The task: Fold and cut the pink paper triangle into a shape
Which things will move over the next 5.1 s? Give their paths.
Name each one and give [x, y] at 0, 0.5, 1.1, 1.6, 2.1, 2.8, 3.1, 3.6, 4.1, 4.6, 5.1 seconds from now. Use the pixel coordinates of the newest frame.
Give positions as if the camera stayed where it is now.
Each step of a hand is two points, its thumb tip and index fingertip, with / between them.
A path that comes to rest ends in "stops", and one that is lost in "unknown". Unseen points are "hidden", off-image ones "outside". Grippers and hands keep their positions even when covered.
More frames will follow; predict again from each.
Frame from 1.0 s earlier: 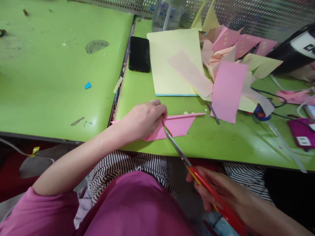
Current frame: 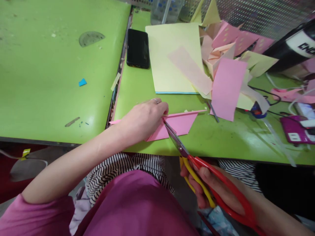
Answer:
folded pink paper triangle: [166, 125] [165, 125] [165, 125] [165, 125] [165, 124] [165, 124] [166, 124] [169, 123] [170, 123] [173, 122] [173, 122]
scissors with red and yellow handles: [190, 159] [189, 159] [189, 158] [187, 158] [187, 158] [191, 163] [229, 128] [231, 124] stops
left hand: [160, 115]/[162, 115] [161, 115]/[162, 116] [161, 115]/[162, 116] [161, 115]/[162, 116] [160, 115]/[162, 116] [163, 114]/[163, 116] [163, 116]/[167, 118] [164, 120]/[167, 121] [167, 119]/[165, 120] [170, 121]/[166, 121] [169, 121]/[164, 120]
right hand: [195, 164]/[182, 176] [195, 162]/[181, 175] [187, 162]/[182, 174] [190, 159]/[180, 174] [191, 159]/[180, 175] [197, 176]/[188, 180] [228, 142]/[235, 134] [172, 136]/[174, 133] [177, 130]/[179, 134] [177, 130]/[181, 133] [181, 132]/[172, 128]

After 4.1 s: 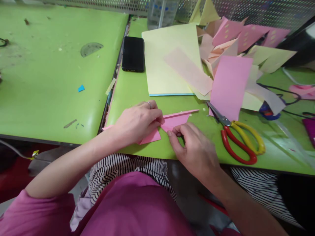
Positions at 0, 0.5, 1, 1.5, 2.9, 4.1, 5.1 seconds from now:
folded pink paper triangle: [163, 125] [166, 123] [165, 123] [164, 123] [153, 132] [145, 143] [138, 132]
left hand: [159, 121]/[159, 122] [162, 122]/[159, 123] [162, 123]/[158, 122] [163, 124]/[166, 110] [141, 144]/[146, 138] [134, 159]/[140, 156] [131, 139]/[131, 135]
right hand: [169, 132]/[173, 136] [169, 131]/[174, 135] [173, 134]/[164, 130] [176, 140]/[167, 134] [162, 137]/[160, 129] [146, 174]/[148, 150] [136, 136]/[141, 134]

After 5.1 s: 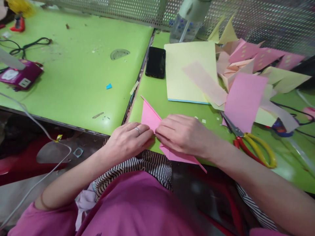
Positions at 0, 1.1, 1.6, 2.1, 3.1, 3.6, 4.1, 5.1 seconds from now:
folded pink paper triangle: [157, 132] [158, 131] [158, 132] [158, 131] [159, 132] [165, 135] [163, 137] [158, 133]
left hand: [151, 137]/[151, 133] [142, 143]/[149, 135] [143, 144]/[151, 133] [142, 145]/[153, 135] [148, 146]/[151, 134] [150, 149]/[155, 143] [155, 130]/[151, 132] [151, 125]/[146, 129]
right hand: [157, 134]/[159, 134] [157, 127]/[161, 133] [154, 128]/[161, 132] [156, 127]/[161, 133] [164, 130]/[158, 132] [178, 140]/[179, 135] [166, 130]/[163, 129] [157, 129]/[161, 129]

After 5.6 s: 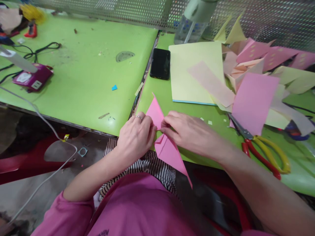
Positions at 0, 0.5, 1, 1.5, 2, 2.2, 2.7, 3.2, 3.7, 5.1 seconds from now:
folded pink paper triangle: [160, 133] [160, 132] [160, 132] [161, 133] [163, 136] [163, 135] [164, 133] [166, 134] [165, 133] [169, 136]
left hand: [154, 125]/[150, 127] [153, 124]/[149, 127] [152, 135]/[157, 126] [149, 141]/[150, 126] [151, 155]/[160, 149] [151, 154]/[160, 149] [150, 154]/[159, 148] [150, 154]/[157, 146] [151, 153]/[157, 142] [152, 151]/[161, 142]
right hand: [163, 126]/[167, 131] [160, 127]/[164, 130] [160, 126]/[165, 130] [158, 126]/[164, 130] [164, 142]/[160, 142] [162, 144]/[158, 141] [165, 142]/[160, 140] [166, 143]/[158, 141] [163, 142]/[157, 141] [192, 141]/[176, 127]

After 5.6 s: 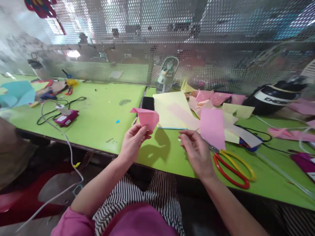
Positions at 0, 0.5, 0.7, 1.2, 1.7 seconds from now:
folded pink paper triangle: [147, 118] [151, 122] [153, 122] [158, 125] [159, 126]
left hand: [147, 124]/[144, 126] [134, 126]/[129, 127] [138, 127]/[133, 129] [152, 130]/[151, 132] [152, 129]/[153, 131]
right hand: [181, 134]/[179, 133] [161, 129]/[154, 133] [161, 131]/[161, 132] [164, 133]/[165, 137] [163, 133]/[162, 135]

